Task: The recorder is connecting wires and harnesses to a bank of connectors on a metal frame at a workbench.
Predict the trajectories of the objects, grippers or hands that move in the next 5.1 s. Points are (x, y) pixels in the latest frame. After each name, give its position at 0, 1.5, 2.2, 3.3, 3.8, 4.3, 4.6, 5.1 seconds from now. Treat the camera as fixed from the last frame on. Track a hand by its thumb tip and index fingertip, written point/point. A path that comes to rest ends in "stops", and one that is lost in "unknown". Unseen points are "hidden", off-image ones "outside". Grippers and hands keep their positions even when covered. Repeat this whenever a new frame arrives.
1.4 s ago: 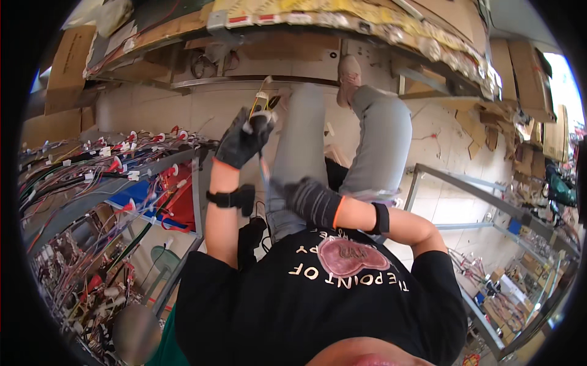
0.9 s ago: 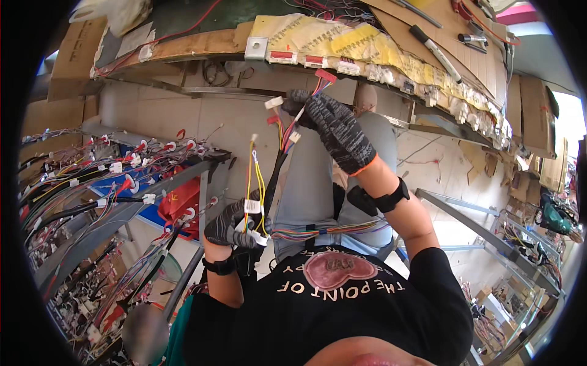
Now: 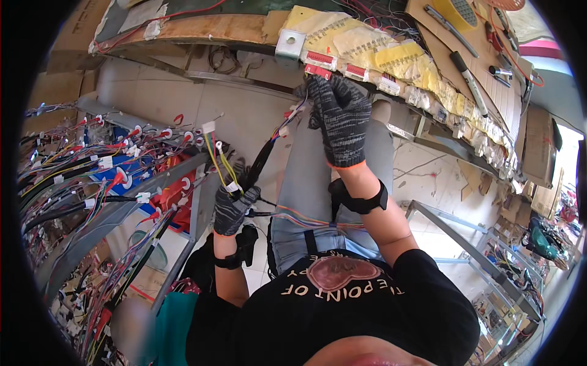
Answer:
multicolored wire harness with black sleeves: (249, 188) (314, 197) (298, 180) (302, 182) (306, 186) (312, 184) (318, 185) (348, 180)
left hand: (256, 191)/(249, 169) (314, 179)/(301, 155) (296, 165)/(293, 144) (297, 170)/(299, 169) (296, 171)/(297, 168) (301, 166)/(302, 165) (307, 174)/(309, 170) (305, 145)/(333, 144)
right hand: (317, 83)/(306, 84) (358, 140)/(373, 145) (345, 98)/(340, 97) (342, 111)/(343, 85) (372, 112)/(355, 101) (378, 110)/(376, 95) (370, 136)/(362, 133) (392, 118)/(390, 114)

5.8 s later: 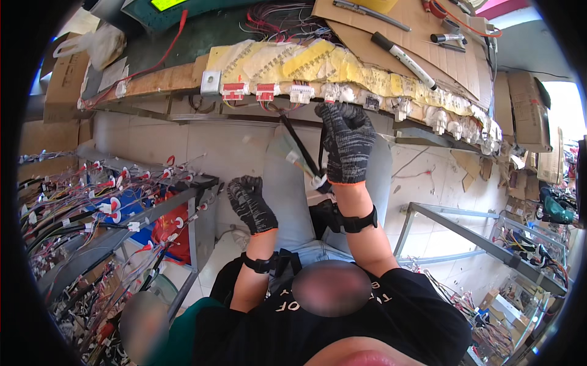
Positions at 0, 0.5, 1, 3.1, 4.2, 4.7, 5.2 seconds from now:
multicolored wire harness with black sleeves: (319, 181) (325, 171) (316, 178) (343, 201) (385, 172) (395, 169) (394, 167)
left hand: (243, 180)/(246, 176) (297, 127)/(309, 126) (309, 185)/(303, 179) (351, 213)/(349, 208) (366, 127)/(381, 142) (366, 127)/(380, 136) (365, 124)/(377, 127)
right hand: (327, 109)/(327, 110) (355, 156)/(354, 148) (310, 166)/(306, 157) (370, 219)/(372, 212) (408, 146)/(426, 143) (416, 150)/(433, 147) (412, 151)/(430, 151)

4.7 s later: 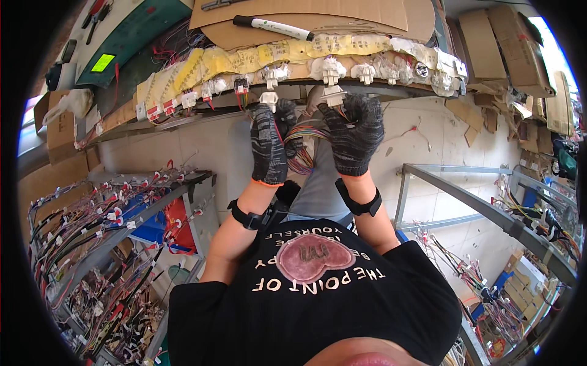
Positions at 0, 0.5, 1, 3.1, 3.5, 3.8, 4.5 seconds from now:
multicolored wire harness with black sleeves: (305, 135) (300, 133) (311, 119) (352, 143) (345, 151) (298, 150) (313, 146)
left hand: (262, 103)/(288, 106) (256, 102)/(280, 98) (261, 87)/(283, 94) (346, 153)/(334, 145) (334, 158)/(335, 151) (336, 165)/(333, 156) (355, 158)/(354, 145)
right hand: (326, 109)/(345, 102) (316, 112)/(337, 107) (398, 122)/(383, 106) (352, 174)/(357, 167) (374, 142)/(382, 123) (350, 131)/(376, 118) (381, 104)/(386, 98)

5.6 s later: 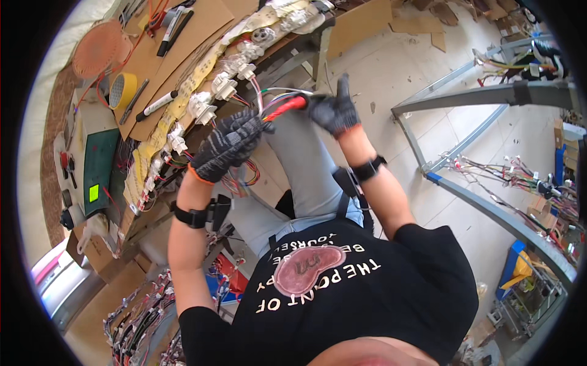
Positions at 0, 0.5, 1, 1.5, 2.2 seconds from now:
multicolored wire harness with black sleeves: (271, 113) (309, 143) (328, 165) (288, 165) (288, 137)
left hand: (251, 130)/(259, 124) (367, 121)/(364, 112) (396, 140)/(395, 130) (360, 136)/(358, 118) (327, 118)/(331, 108)
right hand: (342, 73)/(302, 80) (331, 136)/(307, 126) (304, 246)/(297, 238) (355, 83)/(355, 76) (344, 25)/(346, 22)

